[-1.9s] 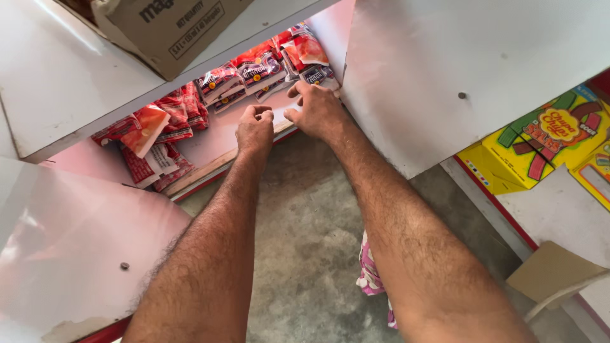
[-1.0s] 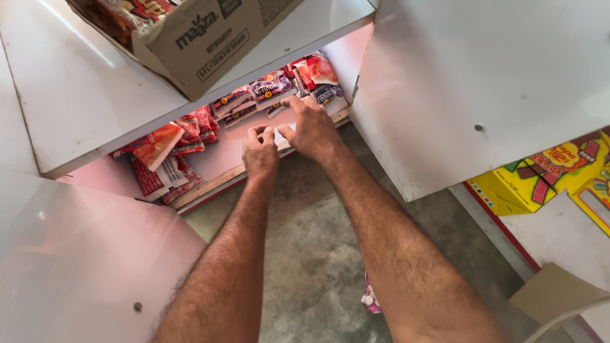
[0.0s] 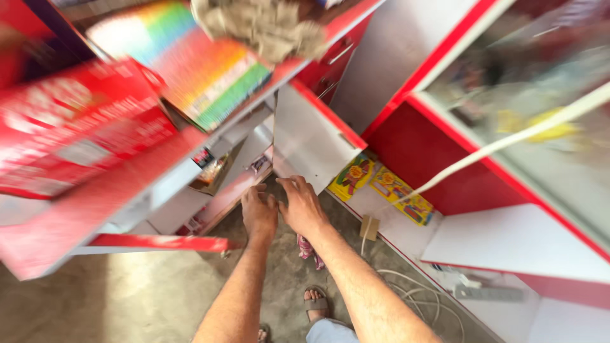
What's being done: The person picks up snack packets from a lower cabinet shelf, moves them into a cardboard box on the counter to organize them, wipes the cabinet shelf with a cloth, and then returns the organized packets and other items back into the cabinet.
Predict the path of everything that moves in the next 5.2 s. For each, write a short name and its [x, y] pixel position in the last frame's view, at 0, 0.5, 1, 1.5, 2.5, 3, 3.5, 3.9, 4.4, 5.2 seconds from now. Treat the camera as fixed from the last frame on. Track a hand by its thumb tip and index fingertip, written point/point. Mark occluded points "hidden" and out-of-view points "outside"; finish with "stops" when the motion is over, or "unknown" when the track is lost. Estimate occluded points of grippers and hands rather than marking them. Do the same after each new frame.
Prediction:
left hand: [271, 197]/[263, 189] [313, 217]/[310, 198] outside outside outside outside outside outside outside outside
right hand: [281, 204]/[280, 179] [328, 259]/[355, 215] outside outside outside outside outside outside outside outside

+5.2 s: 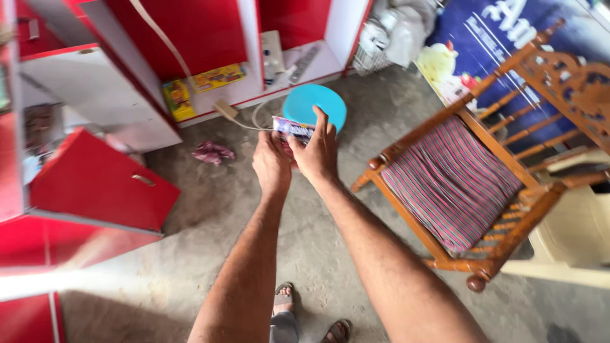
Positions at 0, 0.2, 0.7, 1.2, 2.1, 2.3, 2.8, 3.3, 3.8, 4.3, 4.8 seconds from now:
bunch of red and purple snack packets: [291, 133] [233, 125] [158, 88] [106, 82] [141, 153] [135, 159] [114, 164] [112, 167] stops
red cabinet door with white inside: [100, 183] [100, 183] [100, 183] [100, 183] [100, 183] [100, 183] [131, 203] [117, 203] [115, 213] [102, 214] [92, 218]
left hand: [276, 131]/[277, 143] [230, 118]/[230, 132] [148, 93]/[162, 108] [119, 110]/[123, 115] [151, 164]/[145, 170] [144, 169]/[140, 171] [118, 174]/[108, 177] [119, 168]/[113, 173] [121, 168]/[115, 172] [133, 164]/[129, 169] [140, 165]/[131, 170]
right hand: [293, 140]/[318, 111] [248, 129]/[257, 101] [173, 96]/[184, 92] [121, 99]/[119, 79] [151, 155]/[145, 148] [142, 161]/[135, 153] [120, 163]/[107, 156] [130, 168]/[117, 164] [133, 168]/[116, 160] [138, 164]/[125, 163] [145, 165]/[133, 166]

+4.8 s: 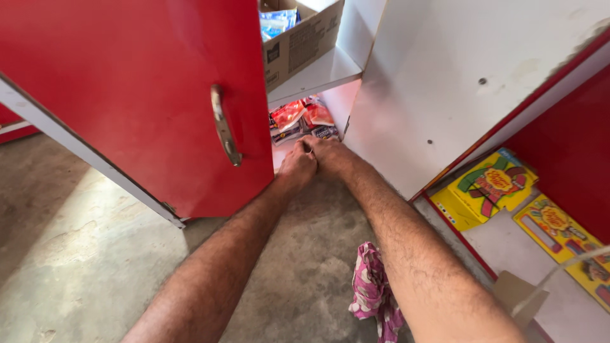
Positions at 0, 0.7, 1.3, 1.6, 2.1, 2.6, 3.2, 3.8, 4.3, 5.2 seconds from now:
Maaza cardboard box of packets: [294, 40] [294, 40] [294, 40] [294, 40] [253, 34] [266, 25] stops
pink and white patterned cloth: [372, 288] [372, 288] [372, 288] [372, 288] [372, 288] [372, 288] [372, 288] [372, 288] [375, 290] [157, 102]
red cabinet door with white inside: [157, 100] [156, 88] [76, 125] outside stops
left hand: [310, 155]/[301, 143] [274, 139]/[268, 143] [180, 166]/[173, 160] [196, 115]/[183, 108] [224, 72]/[193, 52] [210, 48]/[204, 46] [271, 74]/[272, 73] [407, 169]/[390, 168] [394, 225]/[385, 228] [177, 20]/[166, 20]
right hand: [308, 164]/[300, 143] [261, 132]/[259, 102] [146, 161]/[147, 127] [216, 101]/[220, 63] [243, 100]/[249, 48] [229, 91]/[249, 49] [286, 90]/[283, 82] [389, 183]/[391, 169] [383, 241]/[386, 221] [179, 127]/[176, 108]

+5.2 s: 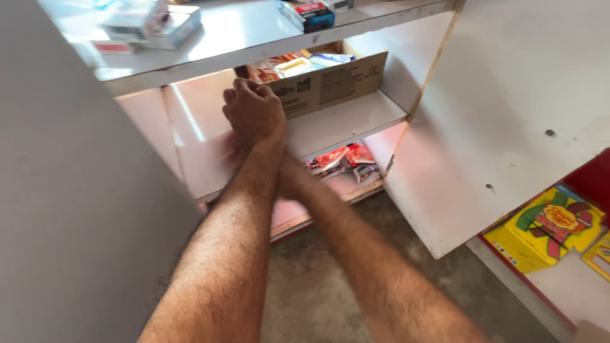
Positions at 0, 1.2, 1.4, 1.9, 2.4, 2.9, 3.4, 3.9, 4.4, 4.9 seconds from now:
Maaza cardboard box of packets: [315, 78] [305, 119] [307, 134] [323, 175] [318, 196] [338, 262] [320, 277] stops
pink and white patterned cloth: [234, 152] [342, 195] [364, 191] [402, 238] [422, 266] [340, 177] [309, 115] [264, 141] [254, 123] [285, 98]
left hand: [260, 86]/[250, 86] [261, 119]/[247, 128] [259, 119]/[233, 88] [290, 131]/[269, 123] [295, 162]/[287, 148] [296, 217]/[305, 208] [276, 109]/[277, 112] [281, 103]/[279, 91] [226, 72]/[227, 87] [249, 73]/[240, 80]
right hand: [252, 174]/[249, 157] [309, 130]/[340, 120] [325, 149]/[355, 137] [369, 218]/[396, 191] [382, 255]/[400, 224] [313, 172]/[347, 144] [320, 102]/[325, 99] [287, 144]/[286, 114] [260, 107]/[259, 91] [253, 101]/[252, 88]

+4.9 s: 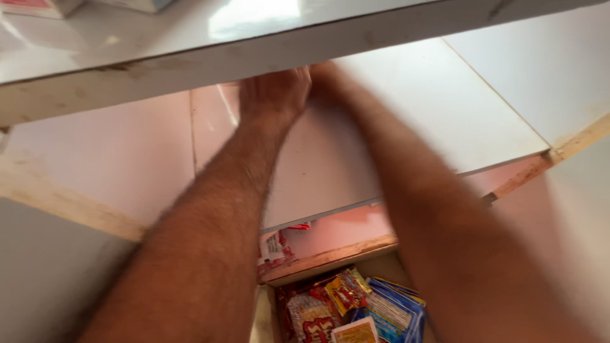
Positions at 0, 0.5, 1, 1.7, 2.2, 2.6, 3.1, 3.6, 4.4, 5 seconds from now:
pink and white patterned cloth: [352, 90] [407, 62] [475, 103] [292, 92] [267, 60] [255, 61] [259, 123] [468, 165] [396, 207] [348, 236]
left hand: [299, 53]/[284, 60] [370, 77]/[360, 62] [386, 80]/[350, 69] [337, 94]/[328, 84] [307, 67]/[290, 53] [258, 62]/[229, 54] [254, 143]/[239, 130] [398, 116]/[375, 142] [325, 124]/[325, 92] [345, 150]/[335, 140]
right hand: [299, 89]/[300, 69] [393, 77]/[394, 61] [417, 118]/[427, 122] [345, 124]/[347, 109] [313, 83]/[309, 72] [270, 87]/[270, 62] [285, 145]/[276, 125] [405, 140]/[418, 126] [319, 157]/[337, 132] [348, 179]/[361, 174]

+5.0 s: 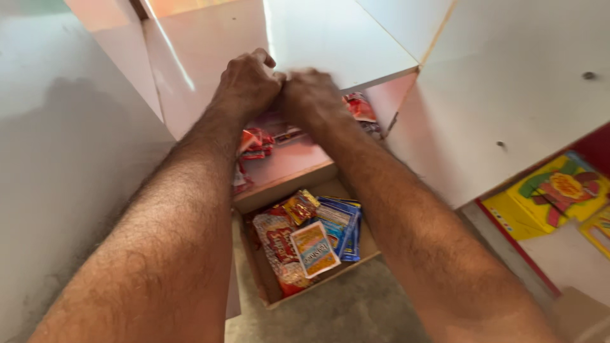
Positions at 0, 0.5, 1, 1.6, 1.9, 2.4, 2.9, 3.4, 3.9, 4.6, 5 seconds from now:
pink and white patterned cloth: [281, 122] [288, 167] [309, 178] [374, 207] [408, 185] [339, 178] [171, 125] [200, 146] stops
left hand: [276, 68]/[270, 67] [290, 113]/[285, 108] [287, 131]/[297, 122] [321, 168]/[326, 159] [331, 176]/[346, 167] [318, 137]/[322, 119] [233, 75]/[214, 50] [287, 118]/[281, 111] [284, 170]/[281, 169] [284, 197]/[290, 181] [292, 178]/[298, 174]
right hand: [287, 103]/[297, 100] [287, 145]/[305, 131] [290, 127]/[300, 117] [351, 189]/[346, 174] [363, 184]/[362, 171] [320, 129]/[329, 110] [219, 59]/[220, 57] [287, 111]/[288, 117] [297, 161]/[298, 158] [293, 224]/[297, 201] [300, 234]/[301, 196]

